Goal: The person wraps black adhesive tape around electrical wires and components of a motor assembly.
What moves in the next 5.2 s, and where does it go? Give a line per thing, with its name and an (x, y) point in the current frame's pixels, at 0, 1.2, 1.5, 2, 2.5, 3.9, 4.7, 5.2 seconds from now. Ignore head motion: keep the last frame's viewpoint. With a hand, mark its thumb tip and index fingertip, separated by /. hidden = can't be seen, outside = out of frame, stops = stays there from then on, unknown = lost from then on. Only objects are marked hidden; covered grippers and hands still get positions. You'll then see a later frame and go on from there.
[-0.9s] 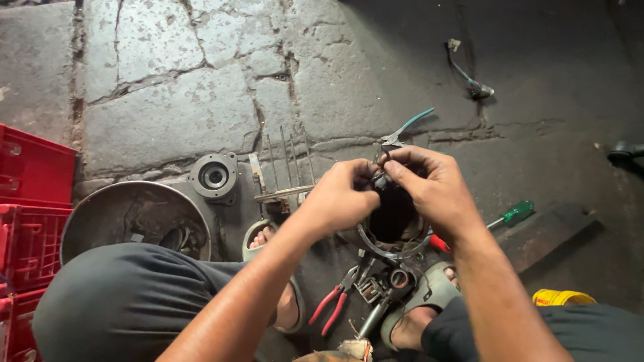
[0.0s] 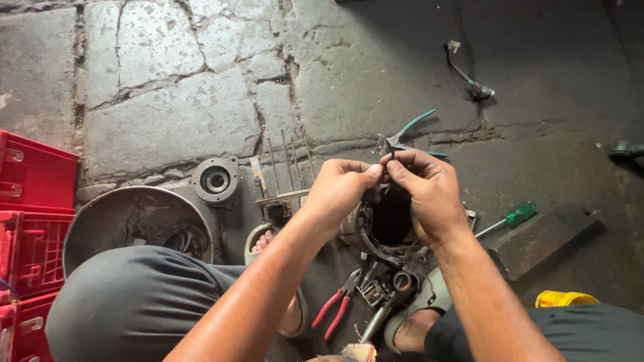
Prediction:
motor lead wires with connector: (385, 169) (374, 166) (372, 159) (365, 153) (369, 159) (380, 159) (388, 165) (387, 161)
left hand: (380, 168)/(384, 175) (375, 177)/(367, 176) (368, 162)/(365, 166) (355, 148)/(359, 161) (370, 168)/(362, 161) (372, 158)/(375, 152) (385, 166)/(380, 156) (372, 150)/(375, 150)
right hand: (392, 163)/(386, 162) (435, 158)/(426, 154) (479, 188)/(477, 171) (483, 229)/(486, 201) (471, 235)/(463, 217) (441, 236)/(436, 219) (418, 199)/(422, 174) (420, 206)/(414, 181)

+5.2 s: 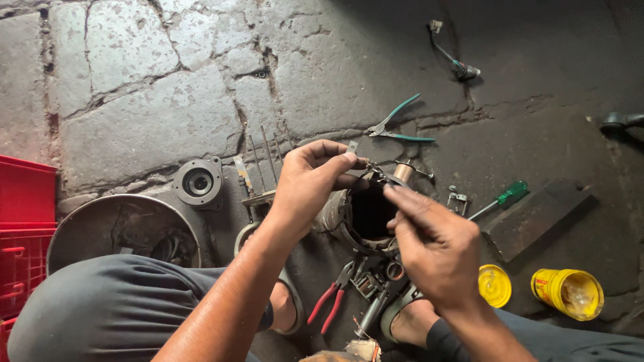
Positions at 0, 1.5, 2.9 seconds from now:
right hand: (400, 213)/(392, 187) (374, 233)/(374, 196) (381, 176)/(383, 166)

